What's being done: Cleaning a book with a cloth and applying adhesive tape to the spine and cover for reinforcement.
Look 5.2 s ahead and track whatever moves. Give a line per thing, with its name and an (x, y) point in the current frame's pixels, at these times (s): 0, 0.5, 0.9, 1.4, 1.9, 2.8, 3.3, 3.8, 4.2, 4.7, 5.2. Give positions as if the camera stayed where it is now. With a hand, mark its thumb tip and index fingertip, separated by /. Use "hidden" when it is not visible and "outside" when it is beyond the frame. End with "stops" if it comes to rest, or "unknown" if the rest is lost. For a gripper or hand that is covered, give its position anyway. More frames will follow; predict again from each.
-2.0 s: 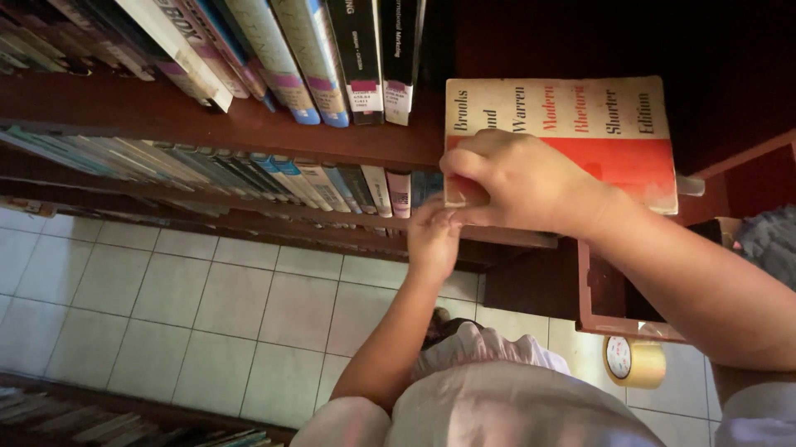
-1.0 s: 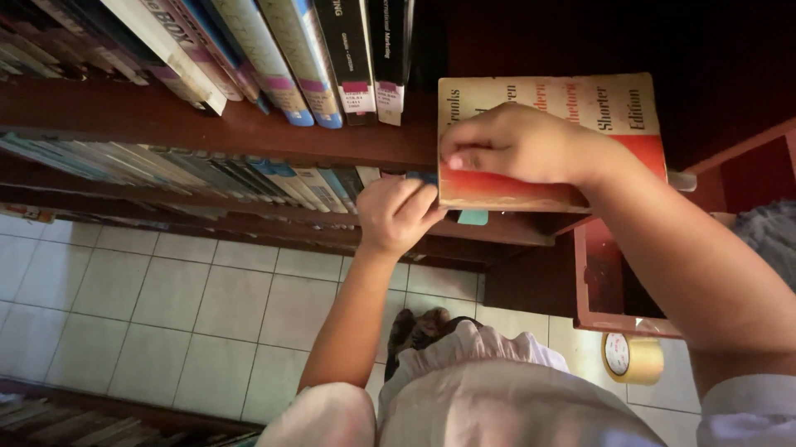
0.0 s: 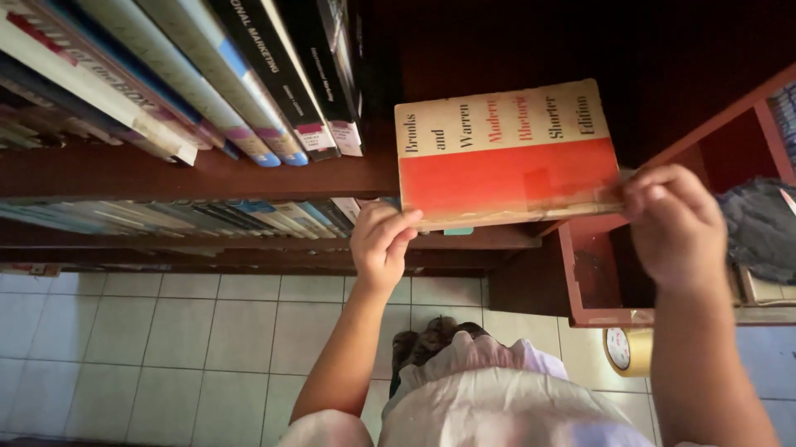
blue-handled scissors: hidden outside outside outside outside outside outside (735, 383) (711, 376) (749, 381) outside
piece of clear tape: hidden hidden hidden hidden hidden (593, 331) (588, 339) (587, 347) (587, 347) (585, 341) (582, 332)
left hand: (411, 227)/(417, 213) (420, 227)/(418, 216) (426, 232)/(422, 218) (392, 217)/(412, 212) (550, 341)/(557, 339) (590, 347)/(588, 337) (602, 359)/(566, 330) (606, 367)/(583, 345) (602, 368)/(581, 348) (590, 404)/(582, 393) (577, 339)/(566, 335)
right hand: (648, 196)/(640, 191) (596, 219)/(615, 196) (633, 220)/(643, 195) outside outside outside outside/(793, 407) (742, 387)/(744, 387) (729, 382)/(728, 377) (775, 389)/(751, 393) outside

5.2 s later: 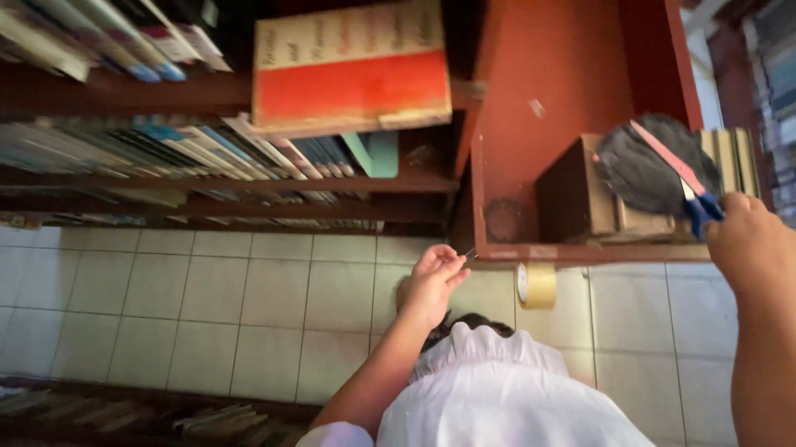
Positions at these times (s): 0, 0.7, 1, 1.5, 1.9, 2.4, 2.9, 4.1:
blue-handled scissors: (685, 181) (632, 154) stops
piece of clear tape: (465, 255) (399, 189) (373, 160) (351, 139) (354, 138) stops
left hand: (460, 261)/(451, 257) (382, 207)/(373, 197) (379, 204)/(385, 177) (364, 154)/(363, 153) (367, 152)/(369, 152) (362, 141)/(359, 139) stops
right hand: (715, 226)/(721, 207) (405, 184)/(395, 173) (377, 143)/(366, 129) (347, 130)/(348, 123) (349, 129)/(350, 118) (350, 127)/(350, 116) (350, 123)/(350, 113) (351, 128)/(346, 99)

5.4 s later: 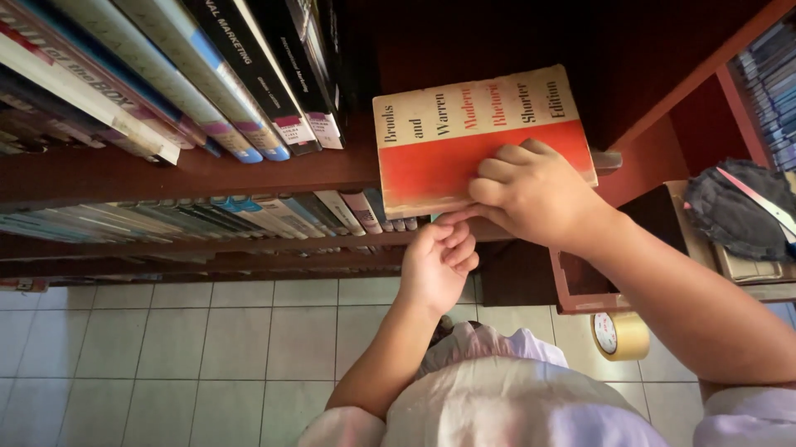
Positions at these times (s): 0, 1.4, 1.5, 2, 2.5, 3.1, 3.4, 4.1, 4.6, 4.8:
red and cream paperback book: (481, 140) (456, 193) (454, 194) (472, 184) (478, 148) (474, 160) (479, 160) (456, 131) (467, 124) (470, 127)
left hand: (452, 227)/(470, 210) (429, 244)/(422, 225) (420, 240)/(411, 219) (417, 193)/(414, 188) (507, 255)/(525, 213) (495, 265)/(488, 252) (498, 261)/(478, 258) (454, 229)/(457, 220) (454, 202)/(452, 199) (414, 177)/(412, 168)
right hand: (467, 210)/(490, 196) (530, 232)/(519, 195) (521, 244)/(506, 210) (495, 281)/(490, 281) (448, 246)/(443, 252) (530, 227)/(512, 216) (521, 228)/(487, 212) (502, 251)/(498, 263) (694, 272)/(689, 273) (701, 268)/(696, 271)

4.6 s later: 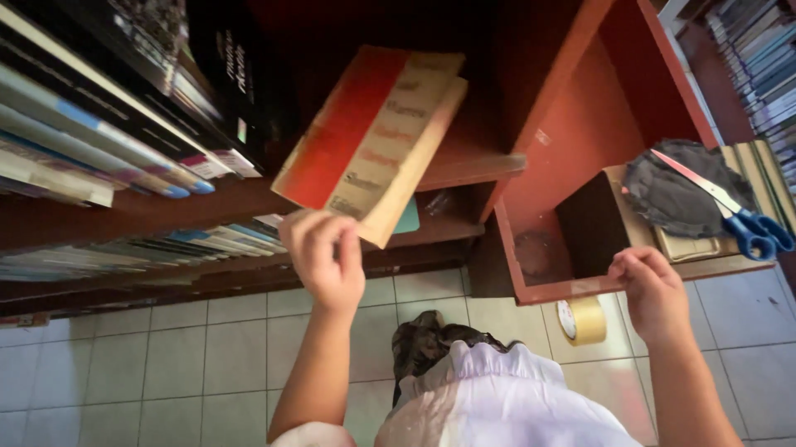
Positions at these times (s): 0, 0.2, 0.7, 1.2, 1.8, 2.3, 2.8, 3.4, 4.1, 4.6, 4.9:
blue-handled scissors: (720, 200) (720, 200) (720, 200) (725, 203) (750, 211) (679, 317) (634, 319) (683, 322) (717, 199) (708, 207) (649, 197)
piece of clear tape: hidden hidden hidden hidden (540, 305) (544, 311) (545, 321) hidden hidden (337, 251) (444, 276)
left hand: (346, 226)/(349, 222) (303, 208)/(303, 198) (299, 198)/(290, 197) (533, 333)/(526, 348) (542, 327)/(541, 329) (551, 329)/(539, 335) (550, 334)/(543, 336) (531, 372)/(534, 372) (352, 316)/(356, 285) (335, 297)/(336, 274) (403, 322)/(436, 300)
right hand: (627, 258)/(623, 260) (630, 255)/(626, 258) (617, 250)/(616, 243) (758, 257)/(762, 234) (785, 251)/(766, 232) (707, 325)/(717, 324) (661, 323)/(661, 324) (713, 321)/(692, 324) (754, 236)/(752, 218) (707, 224)/(708, 219) (464, 295)/(469, 294)

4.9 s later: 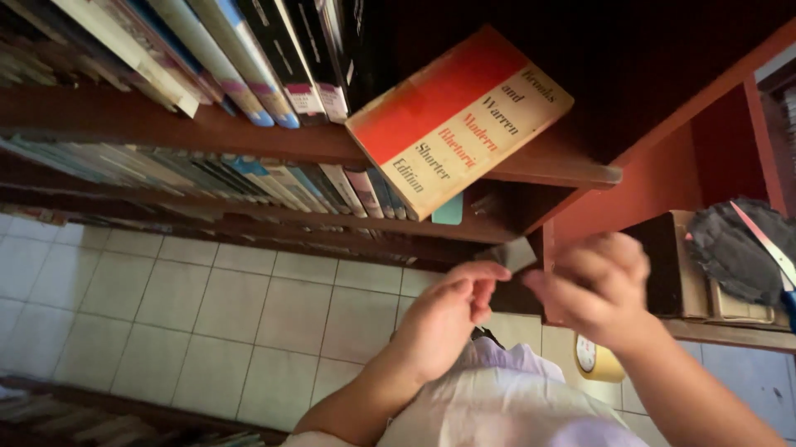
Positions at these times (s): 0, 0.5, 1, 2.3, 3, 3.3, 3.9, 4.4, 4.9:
piece of clear tape: (515, 256) (482, 236) (478, 235) (489, 171) (483, 173) (482, 172) (478, 171) (476, 179) (475, 149)
left hand: (468, 288)/(502, 277) (456, 269)/(476, 241) (474, 244)/(470, 212) (469, 181)/(458, 180) (469, 185)/(451, 183) (464, 195)/(450, 185) (455, 203)/(456, 180) (436, 230)/(442, 182) (436, 206)/(439, 165)
right hand: (529, 280)/(539, 278) (529, 244)/(490, 239) (490, 236)/(489, 236) (509, 157)/(506, 164) (494, 158)/(493, 161) (489, 161)/(487, 155) (532, 166)/(487, 154) (489, 186)/(488, 170) (487, 145)/(488, 146)

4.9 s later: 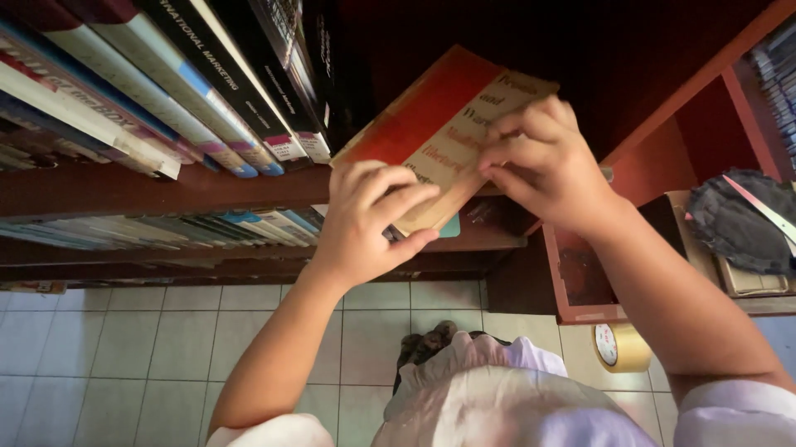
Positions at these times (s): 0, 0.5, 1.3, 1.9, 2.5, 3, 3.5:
piece of clear tape: (470, 169) (459, 160) (436, 131) (439, 132) hidden hidden hidden
left hand: (440, 233)/(437, 192) (428, 169)/(434, 164) (413, 157)/(423, 140) (446, 163)/(424, 135) (409, 144)/(425, 178) (443, 219)/(458, 191) (446, 194)/(467, 164)
right hand: (482, 164)/(483, 165) (480, 149)/(479, 156) (467, 130)/(448, 124) (446, 133)/(447, 127) (459, 142)/(456, 132) (556, 194)/(548, 190) (565, 272)/(554, 269)

